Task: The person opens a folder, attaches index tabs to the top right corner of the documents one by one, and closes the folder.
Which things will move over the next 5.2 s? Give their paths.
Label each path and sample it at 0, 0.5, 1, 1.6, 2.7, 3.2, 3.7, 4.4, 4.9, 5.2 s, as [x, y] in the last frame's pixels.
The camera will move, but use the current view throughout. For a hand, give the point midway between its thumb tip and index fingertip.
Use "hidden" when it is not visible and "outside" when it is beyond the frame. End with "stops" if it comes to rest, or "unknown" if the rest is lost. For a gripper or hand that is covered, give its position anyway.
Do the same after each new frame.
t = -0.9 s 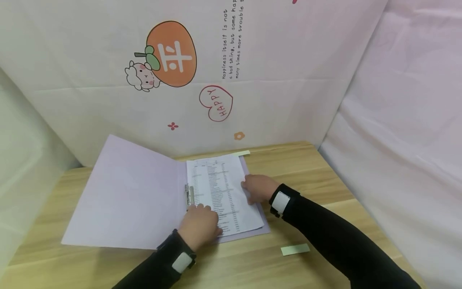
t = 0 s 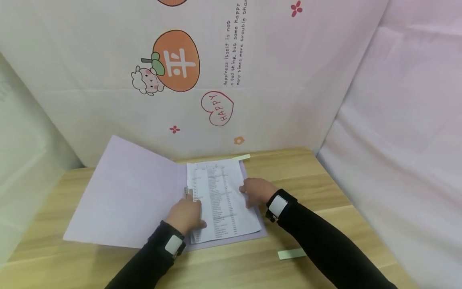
printed paper sheet: [222, 199] [222, 199] [221, 198] [220, 197] [219, 191] [218, 200] [203, 190] [168, 202] [170, 201] [165, 201]
left hand: [207, 216] [207, 216] [207, 216] [217, 212] [245, 187] [247, 181] [210, 184] [159, 202] [175, 216] [204, 251]
right hand: [249, 198] [246, 196] [249, 191] [243, 189] unknown

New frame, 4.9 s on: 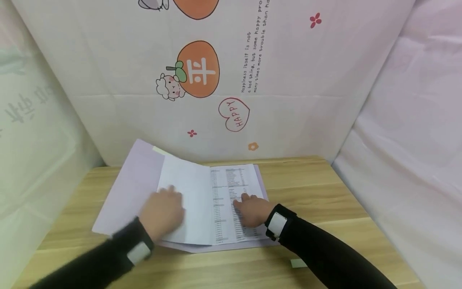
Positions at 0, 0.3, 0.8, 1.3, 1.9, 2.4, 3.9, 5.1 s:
pad of pale green index tabs: [299, 263] [299, 263] [299, 263] [299, 263] [299, 263] [299, 263] [278, 221] [229, 221]
left hand: [192, 215] [218, 252] [218, 257] [218, 258] [219, 259] [219, 259] [220, 254] [233, 221]
right hand: [242, 212] [237, 212] [210, 197] [211, 182] [260, 186] [295, 213] [286, 225] [233, 223]

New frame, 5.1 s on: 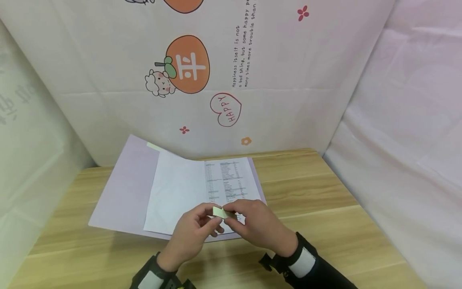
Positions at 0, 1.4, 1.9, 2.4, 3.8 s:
pad of pale green index tabs: [223, 214] [220, 215] [220, 215] [219, 214] [211, 233]
left hand: [228, 214] [225, 216] [224, 217] [223, 216] [209, 233]
right hand: [228, 217] [231, 217] [231, 217] [232, 217] [250, 207]

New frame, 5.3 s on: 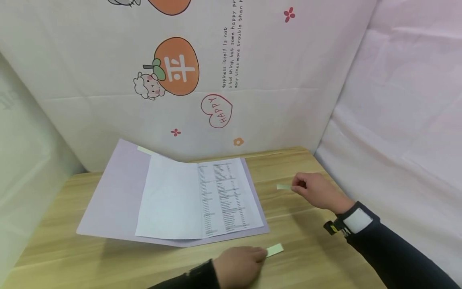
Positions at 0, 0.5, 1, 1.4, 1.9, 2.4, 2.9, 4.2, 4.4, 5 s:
pad of pale green index tabs: [273, 250] [300, 234] [300, 223] [300, 225] [296, 221] stops
pale green index tab: [285, 187] [289, 187] [290, 188] [287, 186] [261, 186] [238, 195] [238, 192] [237, 152] [240, 152] [241, 155]
left hand: [263, 269] [294, 251] [295, 243] [291, 240] [251, 201] [237, 193] [232, 196] [232, 155] [234, 157] [229, 158]
right hand: [297, 189] [300, 189] [302, 191] [299, 188] [273, 189] [251, 199] [244, 197] [242, 156] [244, 159] [244, 163]

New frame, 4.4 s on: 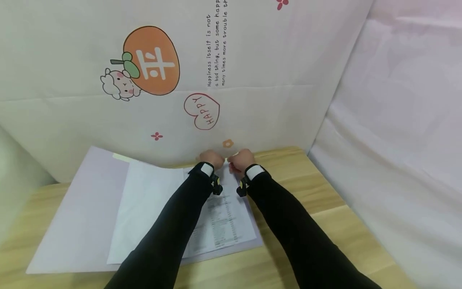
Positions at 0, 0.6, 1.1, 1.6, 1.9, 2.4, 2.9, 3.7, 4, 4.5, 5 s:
printed paper sheet: [219, 210] [219, 210] [219, 210] [219, 210] [219, 210] [219, 210] [219, 210] [218, 201] [220, 202] [213, 210] [193, 213]
pale green index tab: [230, 157] [232, 159] [230, 158] [228, 162] [228, 161] [230, 162] [234, 163] [234, 163] [234, 158] [214, 148] [189, 154]
left hand: [224, 161] [218, 162] [224, 168] [229, 168] [229, 172] [232, 179] [230, 178] [235, 212] [229, 206] [218, 204] unknown
right hand: [234, 163] [235, 167] [236, 168] [238, 158] [236, 164] [238, 176] [241, 202] [246, 196] [245, 197] [239, 205] [240, 205]

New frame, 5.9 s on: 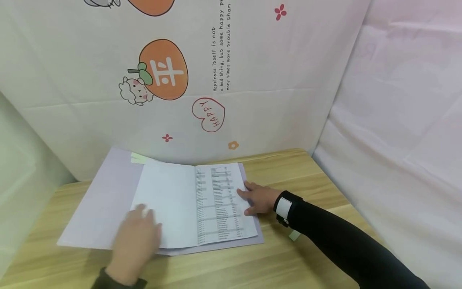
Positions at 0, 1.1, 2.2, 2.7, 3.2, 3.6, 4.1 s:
pad of pale green index tabs: [295, 234] [295, 234] hidden [294, 232] [258, 215] [218, 214] [209, 228]
left hand: [172, 227] [208, 264] [208, 265] [208, 264] [211, 257] [221, 226] [217, 228]
right hand: [245, 202] [201, 223] [273, 226] [303, 231] [267, 218] [230, 219] [220, 231]

